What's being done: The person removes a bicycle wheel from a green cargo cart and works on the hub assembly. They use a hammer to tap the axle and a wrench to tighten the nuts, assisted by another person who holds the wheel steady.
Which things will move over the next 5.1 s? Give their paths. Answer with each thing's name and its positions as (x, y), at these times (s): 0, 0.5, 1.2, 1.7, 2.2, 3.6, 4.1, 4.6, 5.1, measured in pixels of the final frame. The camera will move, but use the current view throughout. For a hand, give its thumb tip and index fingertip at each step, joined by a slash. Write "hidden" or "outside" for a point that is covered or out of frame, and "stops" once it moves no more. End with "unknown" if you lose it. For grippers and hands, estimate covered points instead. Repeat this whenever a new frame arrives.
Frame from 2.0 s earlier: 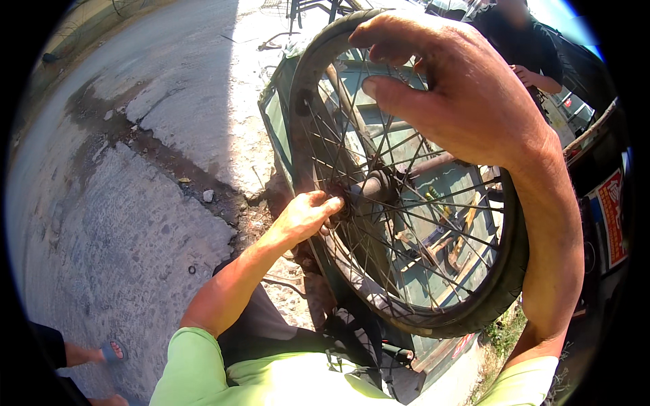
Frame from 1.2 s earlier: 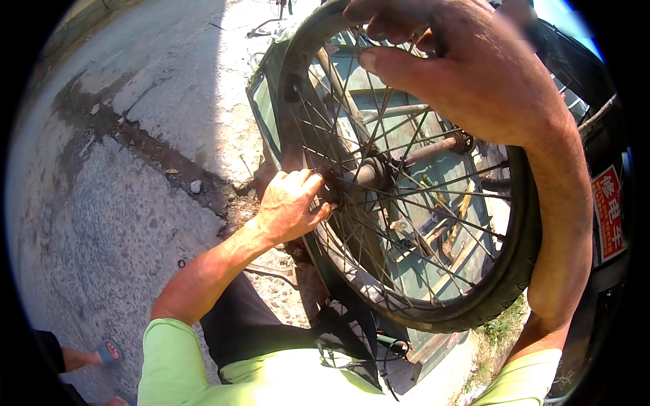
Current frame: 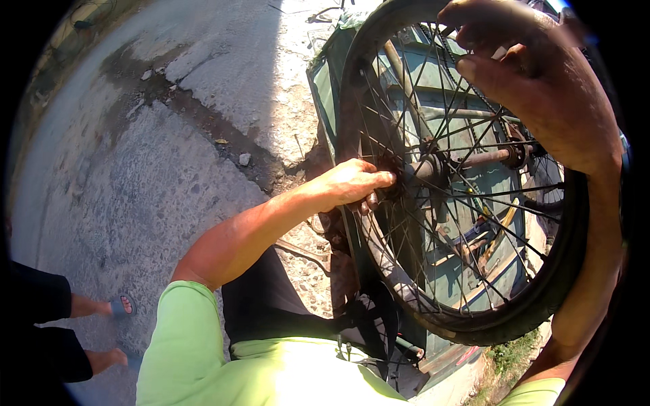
spoked cart wheel with black tire: (447, 168) (465, 170) (503, 183) (506, 175) (506, 180) (495, 171) (476, 176) (473, 173) (481, 171)
dark axle nut: (386, 186) (378, 177) (375, 185) (371, 180) (379, 180) (380, 183) (381, 183) (387, 181) (383, 183)
left hand: (389, 177)/(380, 185) (388, 190)/(371, 167) (375, 194)/(371, 175) (373, 171)/(376, 184) (375, 195)/(371, 175) (386, 182)/(380, 182) (385, 175)/(376, 180) (385, 192)/(382, 170) (385, 173)/(380, 184)
right hand: (478, 67)/(454, 32) (469, 63)/(452, 24) (466, 70)/(463, 53) (463, 72)/(464, 55) (467, 73)/(466, 59) (481, 80)/(476, 59) (477, 85)/(462, 39) (476, 82)/(462, 39) (477, 88)/(464, 47)

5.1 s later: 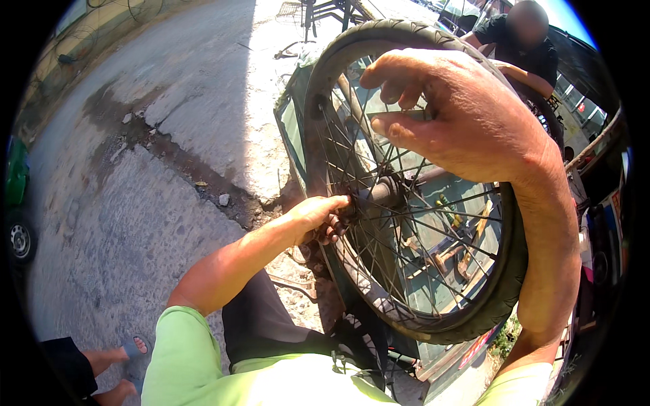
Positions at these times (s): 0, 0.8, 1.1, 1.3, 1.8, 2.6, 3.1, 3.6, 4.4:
left hand: (346, 199)/(344, 210) (345, 200)/(343, 212) (346, 216)/(338, 199) (350, 214)/(338, 196) (347, 202)/(343, 208) (346, 198)/(346, 210) (349, 213)/(343, 200) (347, 214)/(337, 201) (334, 245)/(326, 227)
right hand: (391, 118)/(378, 84) (390, 121)/(379, 85) (389, 122)/(377, 86) (393, 122)/(380, 87) (386, 123)/(377, 86) (392, 125)/(377, 89) (398, 128)/(385, 94) (396, 130)/(383, 94) (422, 241)/(428, 188)

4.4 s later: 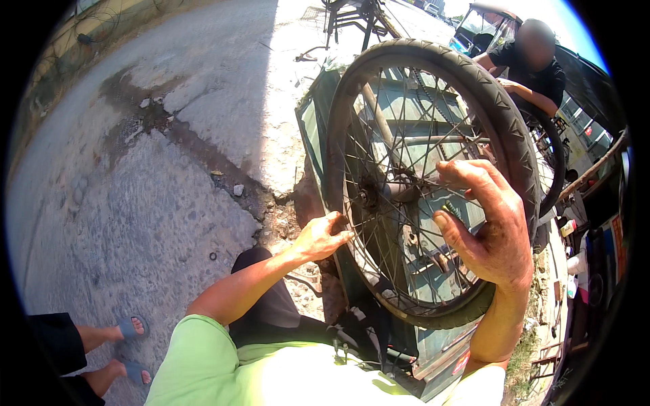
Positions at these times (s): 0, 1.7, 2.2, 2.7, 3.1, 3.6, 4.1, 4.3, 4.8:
thin metal cotter pin: hidden (453, 292) (469, 284) (523, 311) (411, 273) (365, 208) (364, 220) (369, 215) (376, 192)
left hand: (351, 235)/(343, 218) (257, 236)/(256, 235) (263, 239)/(263, 238) (293, 246)/(291, 245) (328, 257)/(329, 253) (333, 253)/(335, 248) (352, 219)/(354, 218) (360, 214)/(360, 215) (358, 214)/(361, 214)
right hand: (441, 216)/(448, 172) (456, 296)/(460, 286) (465, 290)/(472, 279) (527, 320)/(539, 299) (416, 289)/(425, 265) (377, 215)/(374, 188) (376, 223)/(379, 193) (383, 220)/(381, 191) (388, 202)/(376, 173)

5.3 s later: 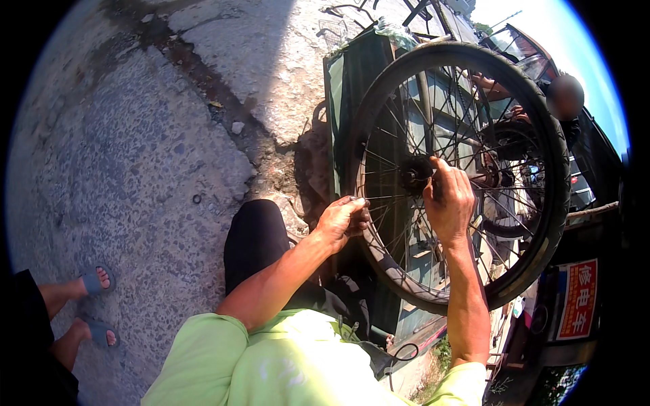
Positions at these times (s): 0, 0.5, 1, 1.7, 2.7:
thin metal cotter pin: (431, 173) (420, 173) (410, 179) stops
left hand: (363, 200)/(364, 205) (361, 203)/(362, 207) (402, 173)/(402, 175) (403, 167)/(401, 167) (403, 177)/(398, 172)
right hand: (435, 185)/(437, 158) (427, 190)/(428, 164) (419, 188)/(418, 169) (418, 190)/(419, 179) (416, 181)/(416, 166)

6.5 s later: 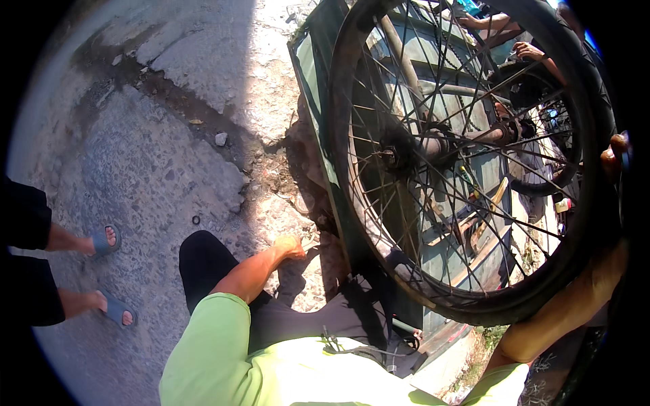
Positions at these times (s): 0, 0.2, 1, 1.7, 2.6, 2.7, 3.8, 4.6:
adjustable wrench: (305, 247) (290, 243) (304, 198) (331, 204) (332, 207) (324, 207) (309, 201) (314, 200)
left hand: (290, 254)/(285, 250) (295, 247)/(291, 244) (318, 208)/(329, 208) (342, 210)/(350, 212) (330, 204)/(352, 213) (325, 201)/(347, 208) (318, 191)/(332, 202) (323, 192)/(332, 203)

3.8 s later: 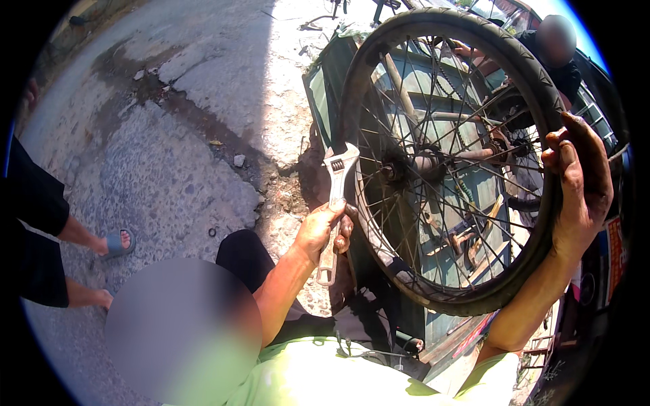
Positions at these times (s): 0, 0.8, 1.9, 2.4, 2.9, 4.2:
spoked cart wheel with black tire: (443, 162) (445, 161) (469, 164) (456, 168) (442, 162) (531, 185)
adjustable wrench: (334, 210) (338, 209) (329, 213) (306, 226) (315, 229) (329, 269)
left hand: (342, 202)/(353, 212) (347, 203)/(353, 213) (334, 208)/(343, 217) (310, 211)/(315, 220) (316, 212)/(320, 221) (340, 251)/(342, 260)
right hand: (570, 150)/(568, 116) (572, 159)/(570, 122) (560, 164)/(566, 134) (580, 178)/(585, 143) (603, 206)/(599, 183) (593, 178)/(586, 164)

